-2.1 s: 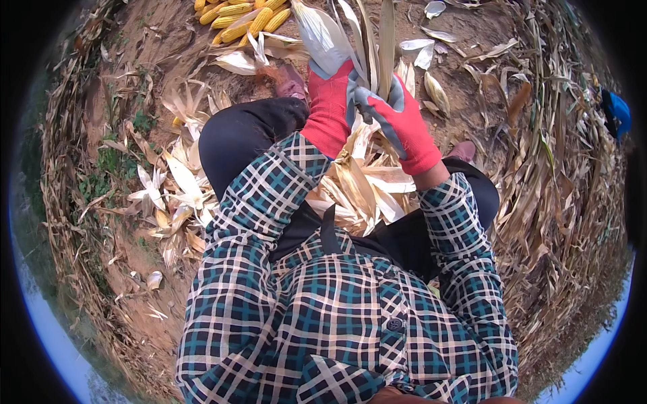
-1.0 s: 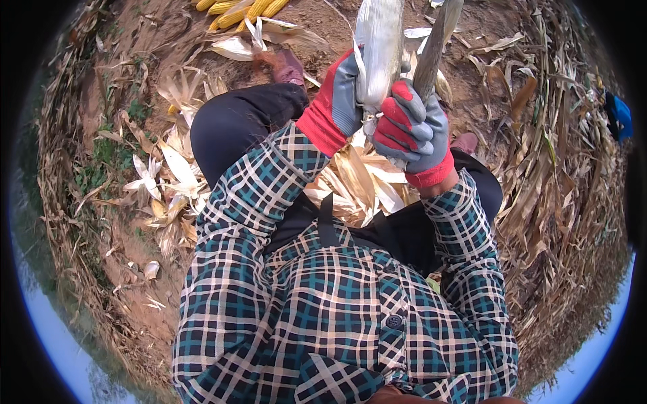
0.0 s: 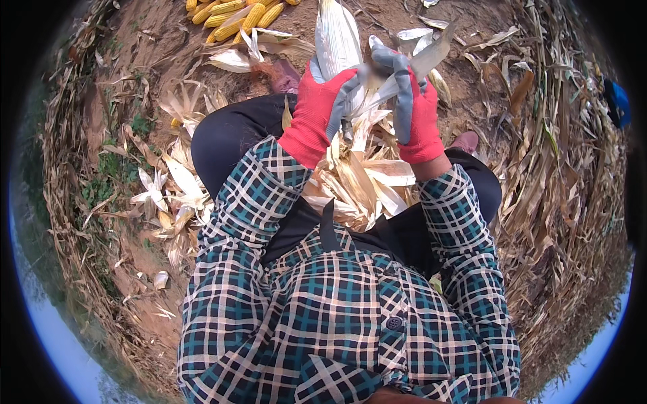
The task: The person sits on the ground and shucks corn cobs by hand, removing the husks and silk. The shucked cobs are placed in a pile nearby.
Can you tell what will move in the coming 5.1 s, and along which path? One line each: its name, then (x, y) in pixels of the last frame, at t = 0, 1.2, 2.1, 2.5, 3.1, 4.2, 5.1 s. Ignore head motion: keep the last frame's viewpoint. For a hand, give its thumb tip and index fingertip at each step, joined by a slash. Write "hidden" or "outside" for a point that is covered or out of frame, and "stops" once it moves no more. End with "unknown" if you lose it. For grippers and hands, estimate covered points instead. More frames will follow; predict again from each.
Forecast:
yellow corn cob, initially in white husk: (339, 48) (346, 50) (363, 47) (388, 71) (356, 59) (339, 75) (333, 62)
tan and grey husk leaves: hidden hidden hidden (431, 54) (407, 73) (308, 136) (453, 55)
left hand: (358, 71)/(342, 54) (342, 55)/(359, 49) (379, 97)/(350, 51) (389, 127)/(380, 72) (378, 81)/(354, 56) (347, 99)/(362, 93) (323, 54)/(355, 54)
right hand: (399, 63)/(385, 55) (397, 86)/(356, 84) (389, 81)/(396, 46) (421, 70)/(412, 75) (413, 75)/(402, 78) (338, 153)/(320, 124) (466, 75)/(430, 78)

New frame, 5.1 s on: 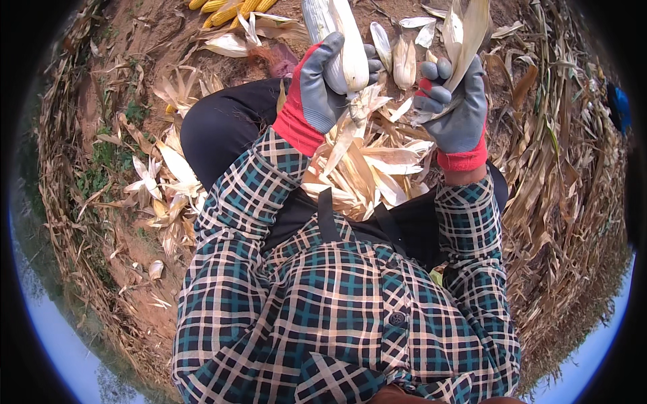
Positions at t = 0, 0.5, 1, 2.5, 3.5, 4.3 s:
yellow corn cob, initially in white husk: (339, 42) (352, 38) (403, 64) (309, 51) (358, 76) (329, 58)
cream inner husk leaves: hidden hidden hidden (423, 66) (455, 43) (397, 72)
left hand: (330, 34)/(362, 36) (352, 46)/(366, 45) (393, 117)/(382, 62) (276, 23)/(307, 27) (331, 39)/(354, 46) (268, 7)/outside
right hand: (477, 63)/(441, 64) (416, 65)/(407, 49) (445, 47)/(426, 44) (488, 66)/(462, 51) (445, 58)/(421, 63) (402, 93)/(411, 70)

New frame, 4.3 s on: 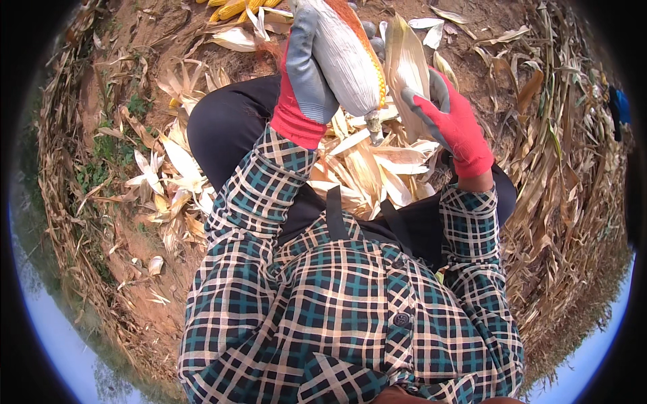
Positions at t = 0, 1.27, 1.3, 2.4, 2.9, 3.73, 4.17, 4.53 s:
yellow corn cob, initially in white husk: (344, 56) (350, 53) (352, 55) (372, 61) (399, 67) (442, 72) (372, 98) (391, 142)
husk with reddish silk: hidden hidden hidden (344, 88) (369, 95) (357, 63) (370, 21) (426, 45)
left hand: (284, 1)/outside (301, 20)/(318, 14) (304, 21)/(319, 15) (307, 33)/(336, 32) (350, 34)/(355, 51) (392, 72)/(410, 98) (371, 56)/(381, 58) (412, 106)/(415, 111)
right hand: (413, 94)/(421, 71) (364, 113)/(383, 74) (362, 114)/(380, 77) (345, 137)/(333, 123) (377, 81)/(382, 64) (444, 77)/(456, 54) (410, 97)/(420, 61) (418, 54)/(409, 52)

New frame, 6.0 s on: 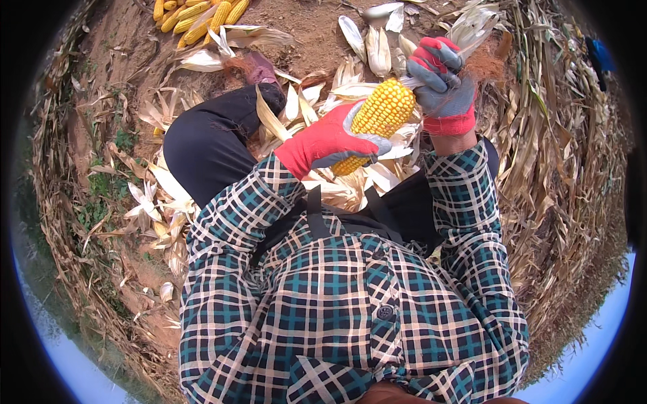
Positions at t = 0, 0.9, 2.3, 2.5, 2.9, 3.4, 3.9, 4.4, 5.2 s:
yellow corn cob, initially in white husk: (374, 123) (365, 112) (334, 65) (322, 45) (301, 49) (381, 73) (384, 70) (381, 75) (374, 80)
husk with reddish silk: (468, 35) (407, 28) (472, 36) (420, 26) hidden hidden hidden hidden hidden
left hand: (385, 143)/(392, 116) (372, 95)/(389, 114) (351, 72)/(356, 70) (344, 68)/(336, 48) (295, 34)/(326, 46) (387, 102)/(365, 69) (364, 73)/(380, 90) (352, 70)/(374, 90) (371, 86)/(379, 98)
right hand: (462, 46)/(463, 60) (415, 41)/(387, 36) (471, 39)/(445, 28) (420, 47)/(403, 43) (388, 55)/(386, 42) (401, 53)/(387, 45) (419, 41)/(390, 37) (417, 40)/(393, 37) (404, 43)/(381, 41)

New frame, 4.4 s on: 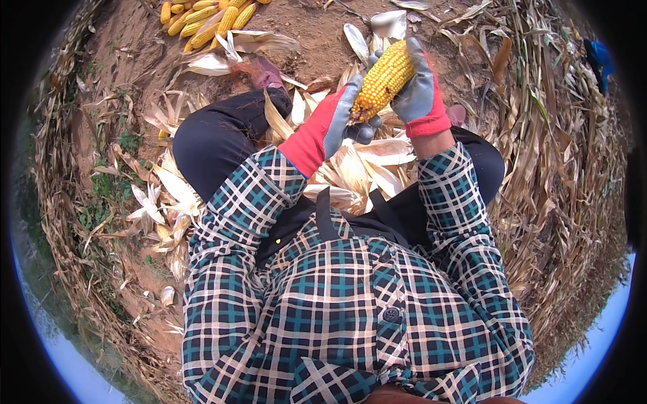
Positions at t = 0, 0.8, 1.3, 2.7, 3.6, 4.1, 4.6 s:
yellow corn cob, initially in white husk: (383, 81) (377, 86) (302, 38) hidden hidden hidden hidden
corn cob in pale husk with dark silk: (380, 52) (380, 52) (380, 52) (380, 52) (380, 52) (394, 48) (367, 35)
left hand: (355, 76)/(376, 95) (374, 92)/(381, 103) (303, 38)/(320, 49) (352, 139)/(355, 125) (345, 148)/(357, 101) (335, 163)/(336, 119) (359, 106)/(362, 67)
right hand: (417, 47)/(395, 44) (405, 50)/(383, 48) (475, 47)/(459, 37) (418, 42)/(419, 36) (397, 95)/(409, 96) (392, 82)/(404, 83) (392, 64)/(378, 65)

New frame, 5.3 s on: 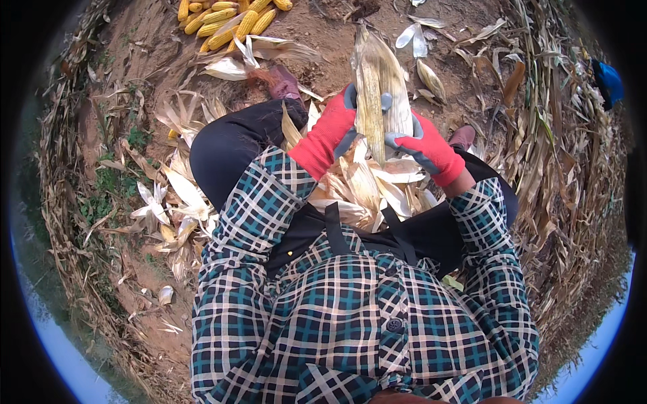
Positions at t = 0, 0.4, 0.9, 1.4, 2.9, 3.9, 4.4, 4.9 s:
corn cob in pale husk with dark silk: (383, 89) (387, 98) (387, 126) (386, 135) (339, 93) (358, 77) (366, 76) (393, 98)
long yellowish husk leaf: (370, 101) (342, 111) (355, 133) (359, 118) (382, 197) hidden hidden hidden
left hand: (378, 106)/(375, 91) (374, 105)/(370, 92) (388, 129)/(371, 102) (381, 129)/(389, 116) (339, 70)/(342, 62) (353, 80)/(357, 69) (377, 105)/(345, 73) (386, 134)/(360, 84)
right hand: (388, 138)/(384, 113) (413, 84)/(406, 72) (381, 81)/(384, 78) (403, 63)/(403, 74) (349, 164)/(349, 147) (357, 137)/(364, 95) (394, 79)/(389, 63) (403, 83)/(395, 68)

